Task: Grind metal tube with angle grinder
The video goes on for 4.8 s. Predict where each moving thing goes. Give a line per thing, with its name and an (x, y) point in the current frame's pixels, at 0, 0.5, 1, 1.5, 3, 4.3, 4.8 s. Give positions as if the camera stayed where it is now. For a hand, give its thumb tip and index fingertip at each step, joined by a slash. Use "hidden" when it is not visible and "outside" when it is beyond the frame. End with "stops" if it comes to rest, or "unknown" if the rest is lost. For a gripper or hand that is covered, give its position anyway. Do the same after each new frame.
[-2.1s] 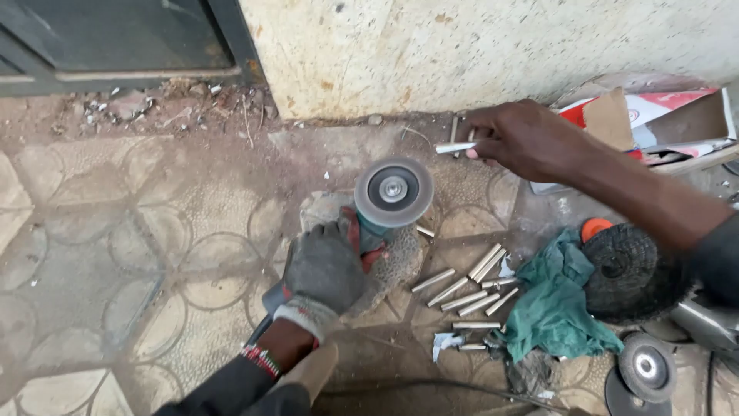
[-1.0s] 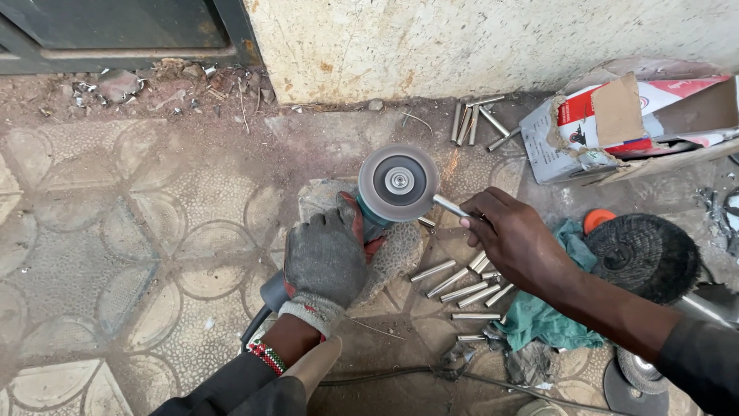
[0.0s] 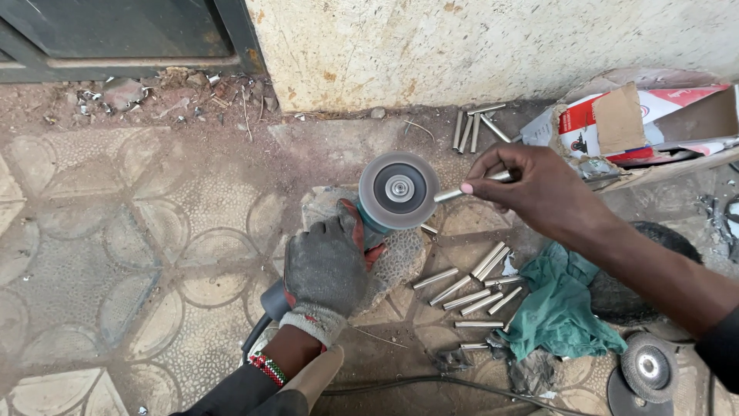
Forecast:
short steel tube: (471, 186) (450, 177) (442, 186) (448, 180) (442, 176) (442, 188) (478, 147)
right hand: (477, 190)/(477, 187) (445, 175)/(442, 170) (438, 186)/(439, 181) (457, 167)/(450, 184) (426, 181)/(441, 181) (429, 198)/(425, 190) (482, 122)/(459, 134)

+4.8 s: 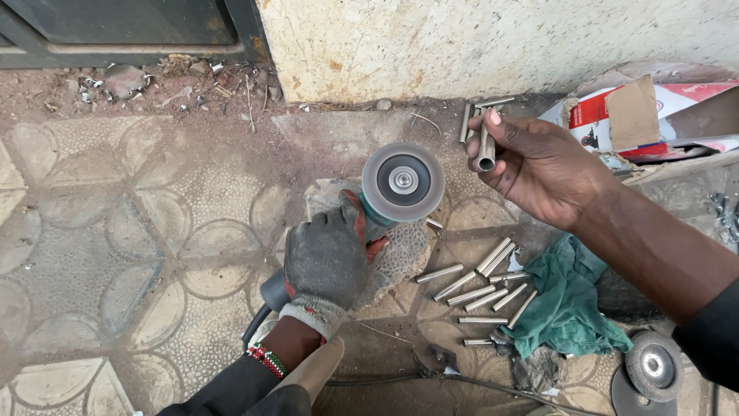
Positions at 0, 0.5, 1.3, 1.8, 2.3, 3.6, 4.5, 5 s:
short steel tube: (487, 141) (476, 152) (451, 181) (469, 192) (461, 199) (456, 196) (448, 200) (447, 210)
right hand: (492, 115)/(468, 127) (481, 138)/(481, 138) (432, 191)/(443, 186) (465, 198)/(468, 187) (464, 211)/(463, 197) (463, 200)/(461, 190) (458, 194)/(465, 209) (452, 197)/(438, 207)

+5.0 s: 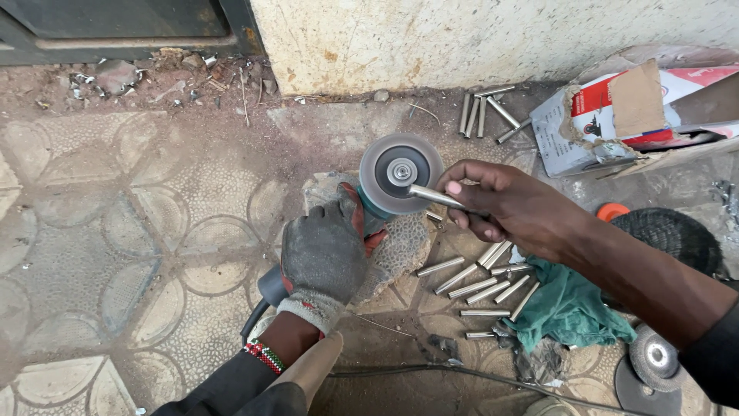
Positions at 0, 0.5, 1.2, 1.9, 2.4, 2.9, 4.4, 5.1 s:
short steel tube: (446, 201) (457, 195) (453, 197) (451, 212) (458, 186) (453, 195) (454, 202) (479, 165)
right hand: (451, 188)/(437, 198) (467, 171)/(444, 192) (461, 211)/(466, 212) (459, 204)/(440, 228) (463, 202)/(469, 190) (466, 213)/(471, 212) (462, 204)/(448, 201) (472, 153)/(457, 170)

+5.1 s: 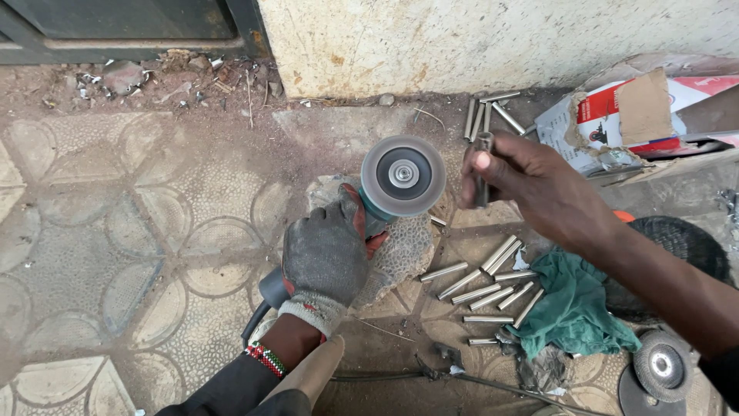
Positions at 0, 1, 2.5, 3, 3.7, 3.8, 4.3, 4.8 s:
short steel tube: (483, 170) (453, 195) (446, 188) (442, 199) (450, 187) (445, 185) (440, 192) (434, 198)
right hand: (477, 157)/(460, 174) (468, 207)/(474, 214) (454, 196)/(467, 200) (447, 212)/(458, 214) (457, 200)/(457, 188) (459, 194)/(462, 195) (458, 196)/(471, 220) (458, 194)/(444, 201)

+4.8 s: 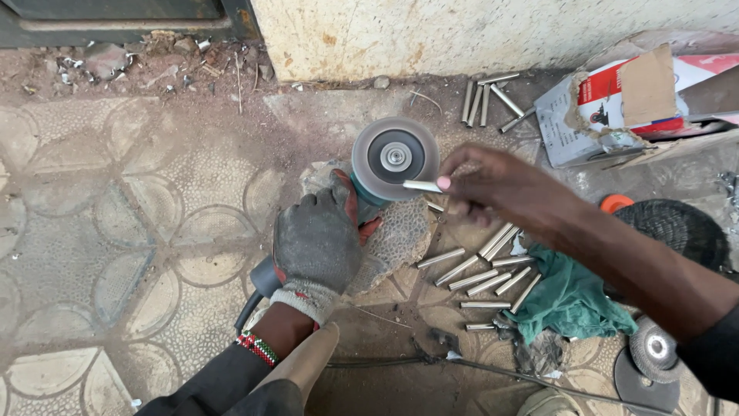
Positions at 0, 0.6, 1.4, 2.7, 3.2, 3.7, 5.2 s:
short steel tube: (431, 186) (447, 157) (442, 170) (460, 158) (459, 159) (446, 175) (461, 161)
right hand: (455, 182)/(441, 189) (434, 179)/(437, 171) (432, 187)/(442, 185) (453, 169)/(451, 163) (453, 171)/(459, 170) (434, 185)/(444, 186) (451, 165)/(448, 163)

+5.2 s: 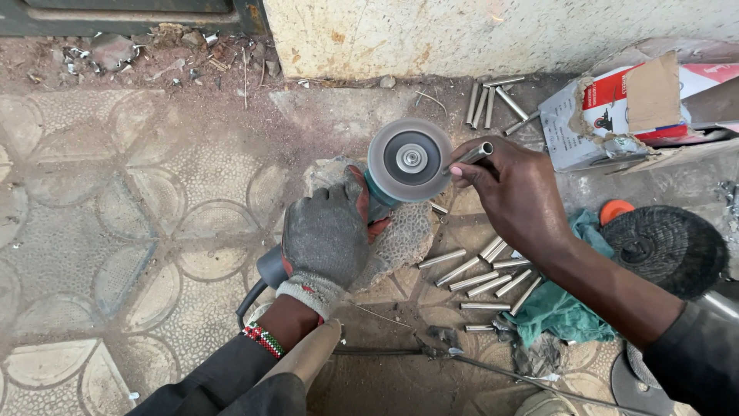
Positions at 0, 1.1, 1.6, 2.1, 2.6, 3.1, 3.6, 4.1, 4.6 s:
short steel tube: (469, 158) (488, 145) (462, 145) (465, 151) (496, 142) (457, 148) (476, 141) (487, 137) (460, 147)
right hand: (459, 162)/(456, 160) (497, 128)/(486, 146) (456, 156)/(454, 151) (460, 159)/(455, 152) (451, 183)/(458, 172) (445, 159)/(462, 155) (481, 135)/(472, 146) (485, 116)/(480, 138) (439, 156)/(466, 158)

